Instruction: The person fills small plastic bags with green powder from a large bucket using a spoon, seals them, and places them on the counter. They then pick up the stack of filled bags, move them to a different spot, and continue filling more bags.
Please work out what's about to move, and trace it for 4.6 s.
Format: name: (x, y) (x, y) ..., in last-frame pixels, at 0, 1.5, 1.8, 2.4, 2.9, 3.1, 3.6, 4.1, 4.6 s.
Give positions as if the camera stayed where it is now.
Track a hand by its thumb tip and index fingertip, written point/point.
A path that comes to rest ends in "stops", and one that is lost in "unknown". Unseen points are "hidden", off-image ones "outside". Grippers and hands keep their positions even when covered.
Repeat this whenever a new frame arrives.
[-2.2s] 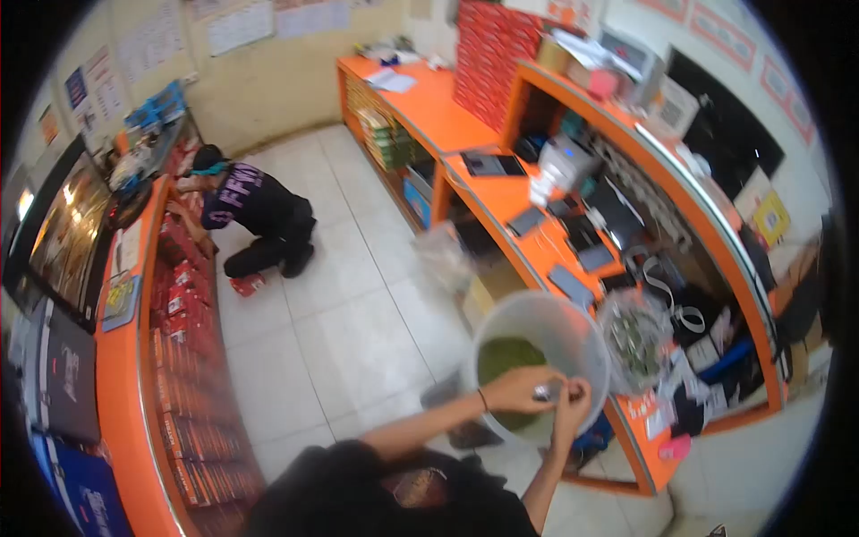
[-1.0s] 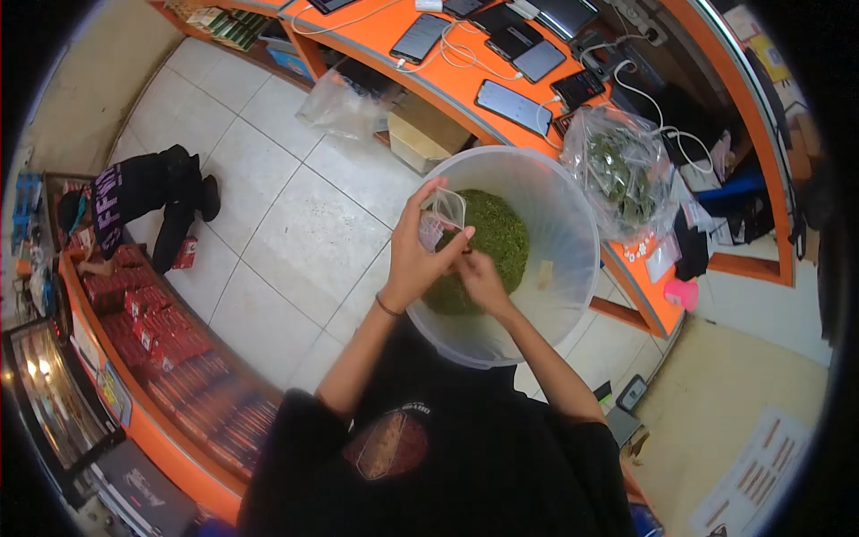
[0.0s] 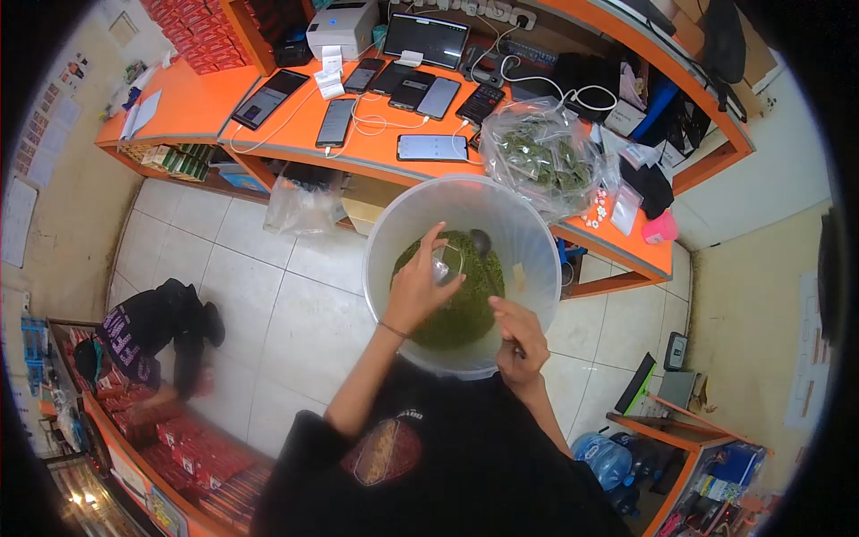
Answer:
black long-handled spoon: (498, 293) (499, 300) (493, 315) (502, 305) (496, 288) (493, 295) (501, 292) (487, 300) (493, 297)
small clear zip bag: (444, 264) (467, 300) hidden hidden hidden hidden hidden hidden hidden
small clear zip bag: hidden hidden hidden hidden (457, 282) (455, 280) (470, 264) (466, 277) (458, 293)
bunch of empty clear zip bags: (436, 270) (445, 297) (428, 269) (469, 253) (443, 274) (438, 270) (446, 288) (446, 289) (444, 301)
left hand: (463, 275)/(438, 218) (468, 287)/(466, 283) (425, 260)/(422, 258) (488, 228)/(499, 211) (462, 272)/(475, 249) (461, 269)/(462, 253) (466, 278)/(466, 272) (461, 285)/(454, 278) (466, 308)/(468, 267)
right hand: (493, 321)/(492, 310) (475, 292)/(478, 292) (483, 307)/(484, 308) (487, 284)/(491, 283) (477, 275)/(465, 279) (473, 275)/(466, 278) (473, 280)/(478, 285) (476, 287)/(485, 291) (475, 289)/(485, 290)

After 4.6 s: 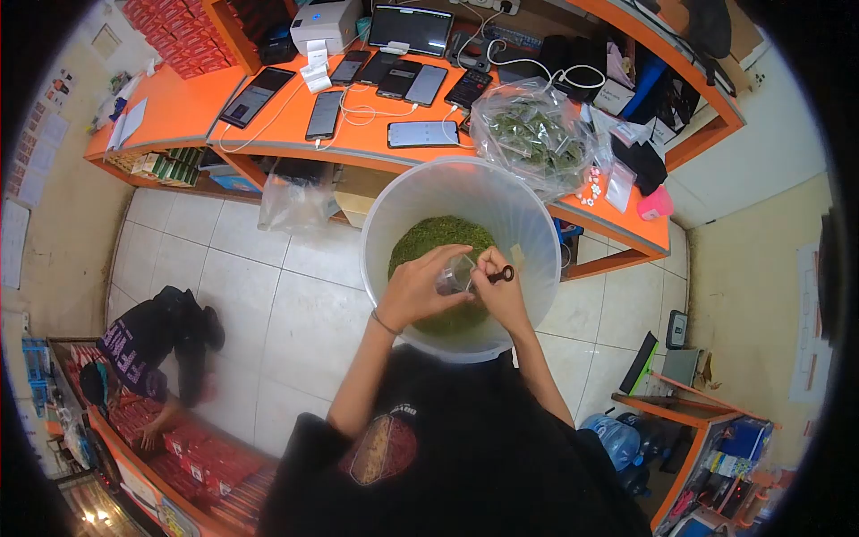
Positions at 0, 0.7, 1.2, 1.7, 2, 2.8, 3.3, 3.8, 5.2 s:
black long-handled spoon: (494, 277) (427, 280) (512, 249) (493, 257) (507, 273) (449, 293) (530, 246) (504, 251) (496, 267)
small clear zip bag: (458, 274) (401, 240) (412, 234) (445, 238) (441, 241) (411, 251) (415, 236) (426, 239) (457, 267)
bunch of empty clear zip bags: (444, 282) (389, 249) (400, 241) (436, 237) (429, 242) (388, 246) (401, 242) (411, 241) (418, 255)
left hand: (467, 288)/(467, 246) (422, 245)/(395, 208) (432, 242)/(403, 202) (462, 249)/(441, 197) (457, 249)/(430, 196) (393, 242)/(390, 187) (434, 242)/(397, 194) (442, 246)/(408, 193) (444, 243)/(445, 239)
right hand: (475, 269)/(485, 270) (423, 271)/(422, 284) (552, 234)/(536, 238) (513, 274)/(507, 262) (516, 270)/(512, 267) (449, 279)/(445, 295) (577, 245)/(554, 240) (498, 280)/(503, 265) (477, 255)/(476, 258)

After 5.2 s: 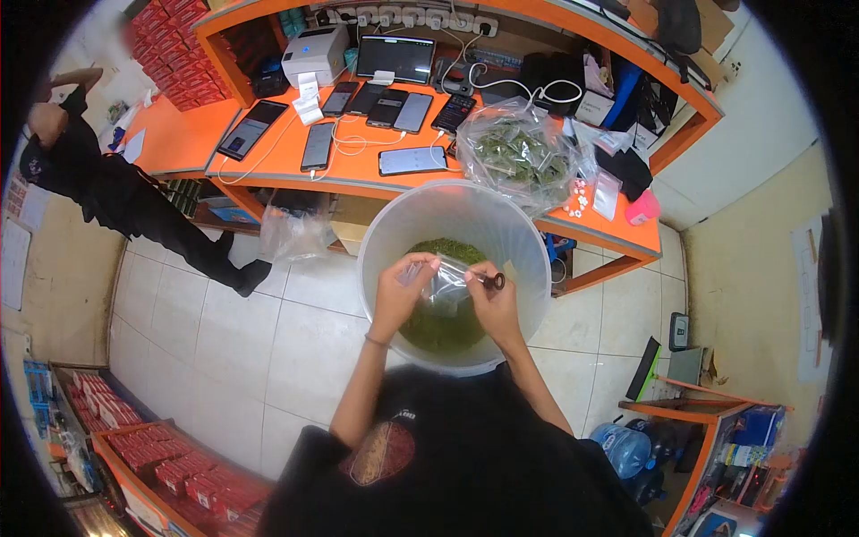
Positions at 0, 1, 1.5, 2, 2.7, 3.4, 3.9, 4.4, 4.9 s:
black long-handled spoon: (486, 281) (475, 300) (474, 315) (468, 318) (483, 314) (482, 291) (485, 296) (478, 301) (496, 296)
small clear zip bag: (448, 283) (449, 306) (448, 319) (439, 303) hidden hidden hidden hidden hidden
bunch of empty clear zip bags: (411, 274) (419, 299) (425, 307) (410, 294) (474, 206) (423, 278) (429, 280) (420, 285) (427, 287)
left hand: (434, 261)/(436, 258) (435, 295)/(432, 289) (444, 306)/(441, 300) (431, 286)/(423, 283) (489, 204)/(481, 170) (445, 278)/(441, 269) (453, 285)/(450, 277) (424, 280)/(416, 265) (453, 307)/(449, 292)
right hand: (467, 271)/(466, 274) (462, 296)/(466, 297) (455, 310)/(460, 310) (454, 313)/(459, 309) (468, 303)/(474, 289) (459, 283)/(459, 290) (462, 287)/(459, 292) (470, 287)/(467, 290) (465, 284)/(472, 291)

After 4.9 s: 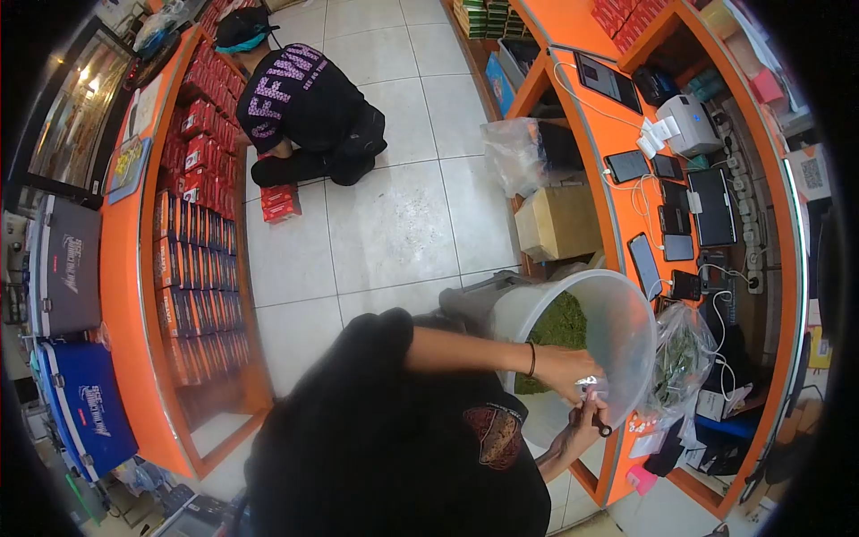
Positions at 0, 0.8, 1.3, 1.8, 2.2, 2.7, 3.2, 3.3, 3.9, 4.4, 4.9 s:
black long-handled spoon: (595, 420) (577, 399) (589, 413) (590, 395) (595, 394) hidden hidden hidden (610, 332) hidden hidden
small clear zip bag: (591, 389) (599, 373) (602, 383) (598, 370) (607, 362) (601, 389) (593, 408) (596, 406) (611, 332) (617, 337) (609, 324)
bunch of empty clear zip bags: (589, 360) (588, 370) (594, 377) (598, 354) (587, 356) hidden hidden hidden hidden hidden hidden
left hand: (582, 393)/(589, 381) (587, 380)/(581, 364) (594, 389)/(599, 369) (599, 362)/(611, 361) (591, 366)/(608, 351) (594, 389)/(608, 383) (582, 423)/(613, 410) (584, 416)/(614, 402) (610, 329)/(630, 300) (612, 353)/(631, 328) (610, 337)/(616, 319)
right hand: (596, 390)/(590, 396) (585, 384)/(581, 390) (595, 391)/(607, 393) (597, 380)/(607, 379) (602, 377)/(613, 375) (588, 403)/(609, 407) (588, 410)/(606, 411) (592, 409)/(610, 416) (625, 333)/(611, 332) (543, 292)/(539, 298) (605, 378)/(584, 372)

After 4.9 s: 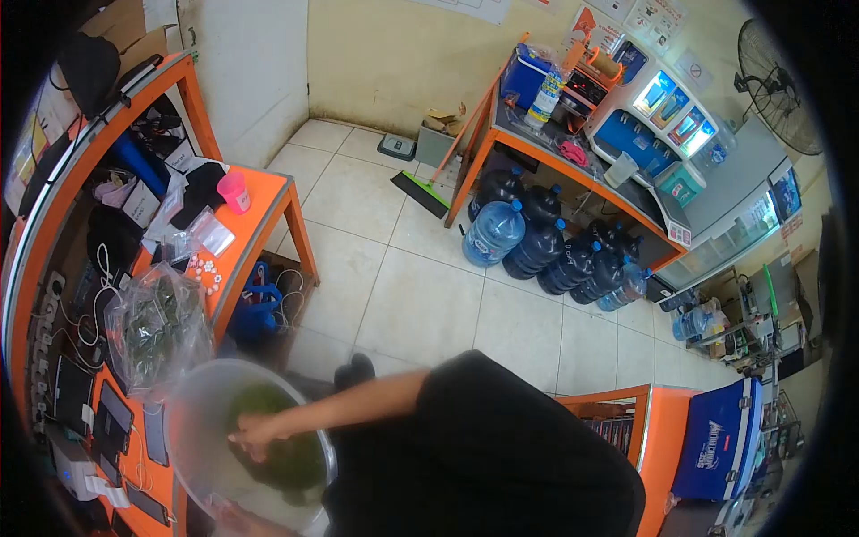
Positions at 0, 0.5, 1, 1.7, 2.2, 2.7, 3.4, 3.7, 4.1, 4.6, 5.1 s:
black long-handled spoon: hidden hidden (240, 389) (235, 418) (226, 494) (244, 463) (235, 459) (239, 464) (241, 472) (259, 472) (210, 449)
small clear zip bag: (223, 509) (220, 500) (224, 505) (228, 506) (228, 490) (230, 490) (240, 482) (246, 488) (254, 490) (252, 489) hidden
bunch of empty clear zip bags: hidden hidden hidden hidden (230, 497) (236, 502) (241, 507) (240, 506) (246, 505) (246, 508) (247, 518)
left hand: (224, 501)/(214, 503) (233, 488)/(205, 503) (228, 491)/(207, 499) (229, 493)/(206, 500) (233, 476)/(197, 490) (238, 481)/(203, 494) (228, 489)/(231, 483) (227, 489)/(228, 484) (236, 485)/(234, 482) (233, 495)/(233, 491) (225, 522)/(213, 505)
right hand: (227, 432)/(247, 446) (228, 384)/(239, 404) (230, 374)/(237, 399) (226, 371)/(230, 392) (249, 504)/(239, 494) (243, 470)/(236, 467) (234, 472)/(213, 458) (238, 476)/(210, 464) (237, 482)/(211, 470) (256, 483)/(244, 478) (186, 450)/(194, 445)

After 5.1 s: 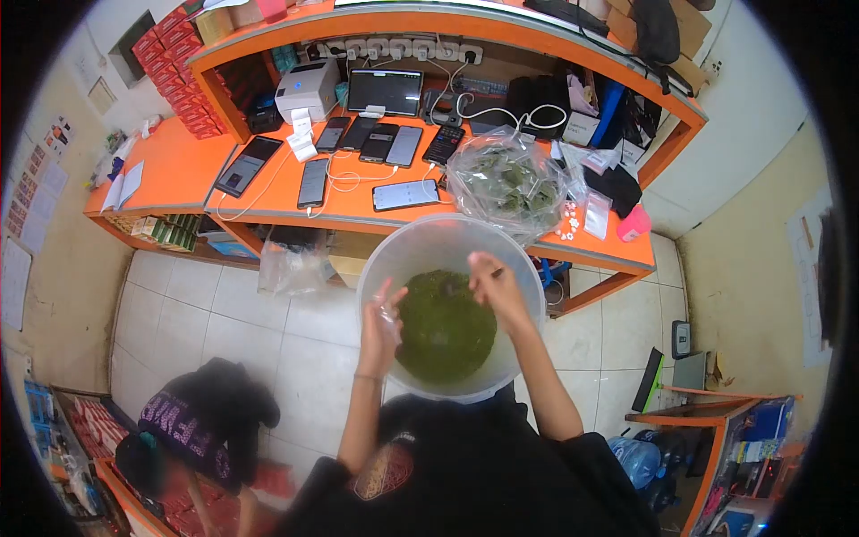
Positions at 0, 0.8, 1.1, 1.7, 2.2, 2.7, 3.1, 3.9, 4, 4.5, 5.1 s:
black long-handled spoon: (475, 281) (466, 315) (472, 318) (461, 316) (469, 320) (459, 330) (451, 336) (454, 320) (469, 313) (470, 315) (478, 316)
small clear zip bag: hidden (428, 310) (439, 285) (429, 314) (439, 324) (400, 305) (382, 299) (421, 298) (421, 296) (429, 330) (445, 317)
bunch of empty clear zip bags: (389, 317) (407, 298) hidden hidden hidden hidden hidden hidden hidden hidden hidden
left hand: (382, 294)/(387, 277) (424, 303)/(419, 284) (422, 299)/(404, 278) (434, 319)/(429, 319) (450, 336)/(444, 298) (416, 309)/(400, 292) (404, 301)/(372, 272) (438, 304)/(405, 258) (437, 302)/(402, 256) (430, 340)/(435, 285) (433, 303)/(414, 274)
right hand: (471, 256)/(467, 260) (446, 308)/(440, 307) (451, 308)/(450, 310) (451, 316)/(460, 311) (453, 315)/(460, 294) (400, 318)/(401, 318) (465, 293)/(457, 311) (459, 346)/(458, 334) (472, 349)/(474, 337) (458, 323)/(449, 307) (456, 315)/(459, 313)

